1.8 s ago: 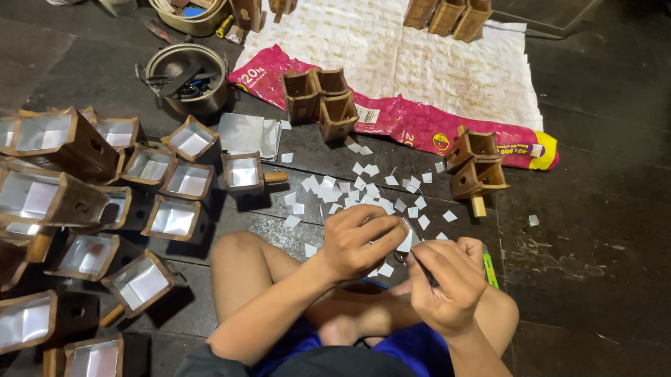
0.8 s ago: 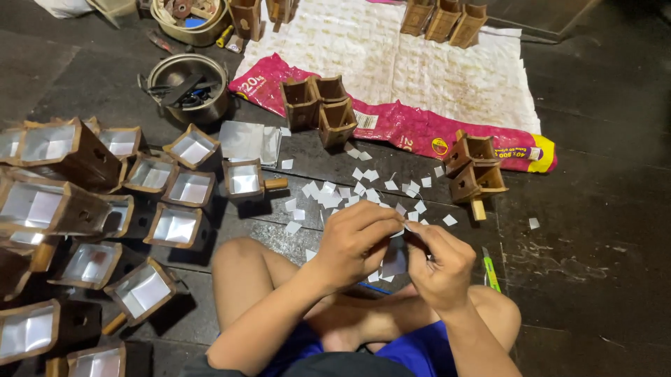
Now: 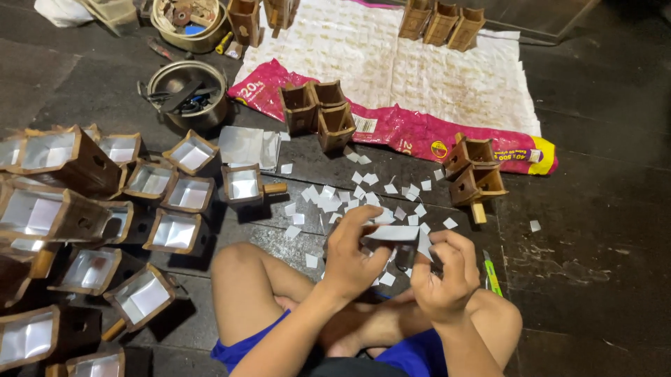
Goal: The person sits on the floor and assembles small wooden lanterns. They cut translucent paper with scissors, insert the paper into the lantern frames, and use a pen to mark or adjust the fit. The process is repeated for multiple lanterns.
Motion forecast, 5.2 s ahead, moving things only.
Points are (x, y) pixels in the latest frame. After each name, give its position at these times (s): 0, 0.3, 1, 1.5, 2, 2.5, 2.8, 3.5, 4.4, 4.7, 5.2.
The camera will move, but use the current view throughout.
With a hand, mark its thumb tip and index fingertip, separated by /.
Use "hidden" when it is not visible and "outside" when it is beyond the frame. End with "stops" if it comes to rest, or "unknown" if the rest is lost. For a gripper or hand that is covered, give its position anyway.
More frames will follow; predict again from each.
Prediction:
silvery folded liner sheet: (406, 238) (410, 247) (402, 244) (403, 243) (399, 245) (391, 245) (392, 245) (396, 255) (393, 259) (393, 265) (394, 264)
left hand: (382, 247)/(378, 211) (395, 251)/(400, 237) (392, 243)/(397, 235) (393, 244)/(395, 233) (390, 245)/(394, 237) (380, 250)/(385, 240) (380, 248)/(383, 243) (382, 263)/(386, 248) (381, 269)/(383, 249) (373, 261)/(385, 245) (391, 266)/(390, 252)
right hand: (425, 254)/(433, 247) (417, 266)/(420, 241) (409, 257)/(410, 237) (411, 257)/(411, 236) (408, 259)/(405, 239) (399, 260)/(398, 240) (400, 260)/(399, 239) (403, 268)/(404, 247) (403, 273)/(404, 253) (394, 283)/(401, 257) (400, 272)/(404, 256)

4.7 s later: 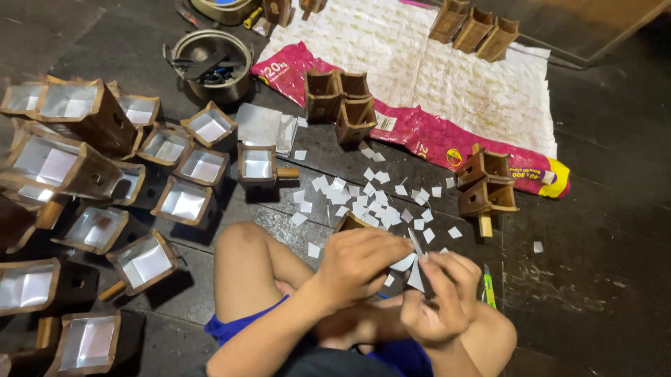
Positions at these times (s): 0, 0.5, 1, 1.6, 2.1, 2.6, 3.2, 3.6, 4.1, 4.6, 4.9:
silvery folded liner sheet: (412, 267) (416, 266) (417, 268) (414, 263) (421, 263) (424, 265) (420, 260) (425, 265) (431, 273) (423, 267) (437, 267)
left hand: (393, 260)/(409, 246) (415, 268)/(416, 253) (421, 275)/(417, 253) (409, 252)/(412, 247) (399, 260)/(415, 253) (413, 266)/(420, 256) (400, 261)/(415, 247) (404, 266)/(420, 254) (402, 266)/(414, 255) (399, 256)/(395, 244) (429, 281)/(439, 261)
right hand: (409, 285)/(421, 260) (418, 274)/(427, 260) (419, 280)/(426, 272) (414, 283)/(415, 272) (431, 280)/(429, 257) (420, 278)/(426, 259) (418, 270)/(426, 261) (423, 278)/(424, 271) (428, 300)/(438, 260) (424, 283)/(445, 254) (439, 275)/(467, 256)

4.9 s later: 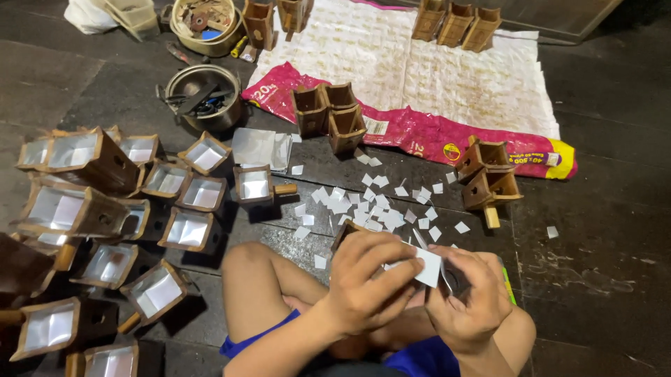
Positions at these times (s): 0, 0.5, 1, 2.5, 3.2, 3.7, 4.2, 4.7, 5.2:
silvery folded liner sheet: (424, 267) (421, 275) (411, 270) (405, 270) (410, 272) (413, 279) (408, 279) (402, 278) (398, 274)
left hand: (416, 282)/(420, 261) (409, 277)/(410, 263) (405, 279)/(404, 261) (396, 280)/(394, 272) (396, 285)/(399, 276) (399, 290)/(405, 276) (398, 284)/(401, 271) (401, 287)/(403, 257) (373, 277)/(391, 248)
right hand: (431, 275)/(452, 253) (428, 295)/(435, 265) (421, 284)/(424, 262) (415, 277)/(414, 260) (418, 285)/(417, 268) (418, 288)/(420, 272) (416, 293)/(416, 275) (417, 275)/(421, 265) (410, 286)/(414, 266)

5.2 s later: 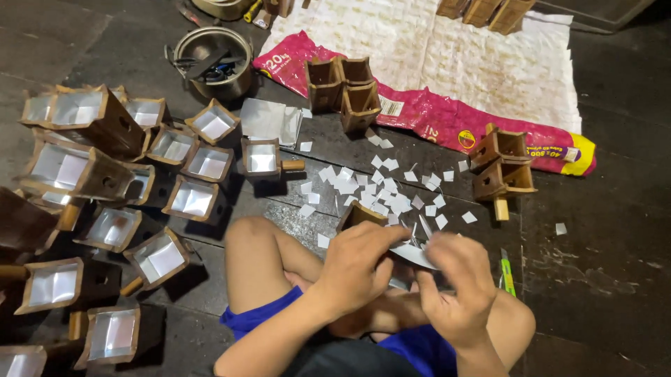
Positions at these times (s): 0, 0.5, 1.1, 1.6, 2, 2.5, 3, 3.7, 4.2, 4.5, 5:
silvery folded liner sheet: (411, 259) (410, 266) (414, 256) (412, 274) (413, 273) (419, 268) (424, 269) (421, 274) (416, 279) (414, 257) (398, 255)
left hand: (384, 259)/(406, 231) (395, 265)/(405, 252) (389, 249)/(372, 218) (395, 272)/(407, 258) (397, 273)/(408, 261) (403, 277)/(412, 258) (400, 272)/(419, 256) (407, 272)/(419, 257) (409, 278)/(418, 260) (393, 257)/(404, 232) (385, 246)/(386, 223)
right hand: (421, 271)/(428, 251) (413, 278)/(417, 265) (445, 272)/(452, 263) (419, 285)/(424, 267) (415, 285)/(421, 272) (418, 274)/(423, 256) (425, 277)/(427, 262) (431, 282)/(436, 276) (424, 289)/(424, 283) (428, 272)/(450, 236) (393, 297)/(418, 227)

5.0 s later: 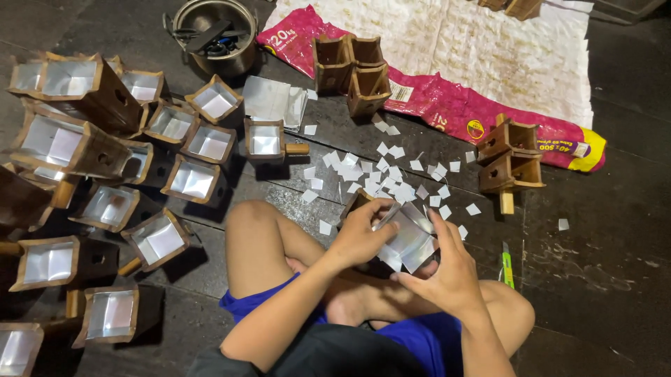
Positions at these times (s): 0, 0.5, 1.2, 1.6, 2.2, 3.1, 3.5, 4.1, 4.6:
silvery folded liner sheet: (406, 239) (393, 267) (404, 216) (370, 214) (367, 215) (366, 218) (365, 225) stops
wooden lantern frame with peg handle: (360, 209) (360, 209) (368, 210) (358, 210) (360, 213) (363, 218) stops
left hand: (392, 229)/(395, 205) (379, 254)/(387, 241) (351, 234)/(369, 191) (360, 239)/(354, 187) (359, 231)/(346, 207) (358, 241)/(349, 221) (359, 246)/(350, 229) (358, 242)/(352, 230) (352, 211)/(356, 202)
right hand: (397, 281)/(429, 212) (388, 308)/(409, 242) (395, 245)/(423, 195) (374, 240)/(379, 193) (360, 235)/(371, 204) (366, 240)/(371, 200) (366, 244)/(369, 208) stops

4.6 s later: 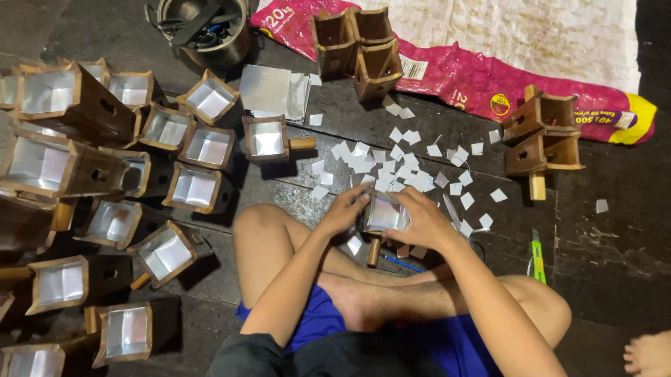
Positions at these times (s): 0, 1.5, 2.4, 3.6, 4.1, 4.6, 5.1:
left hand: (369, 198)/(373, 186) (370, 202)/(376, 190) (370, 201)/(377, 192) (369, 215)/(372, 188) (372, 203)/(371, 190) (371, 208)/(357, 196) (370, 209)/(360, 202)
right hand: (389, 235)/(391, 197) (389, 236)/(390, 204) (383, 236)/(386, 206) (375, 229)/(380, 194) (382, 224)/(393, 188) (398, 212)/(405, 203) (397, 218)/(403, 205)

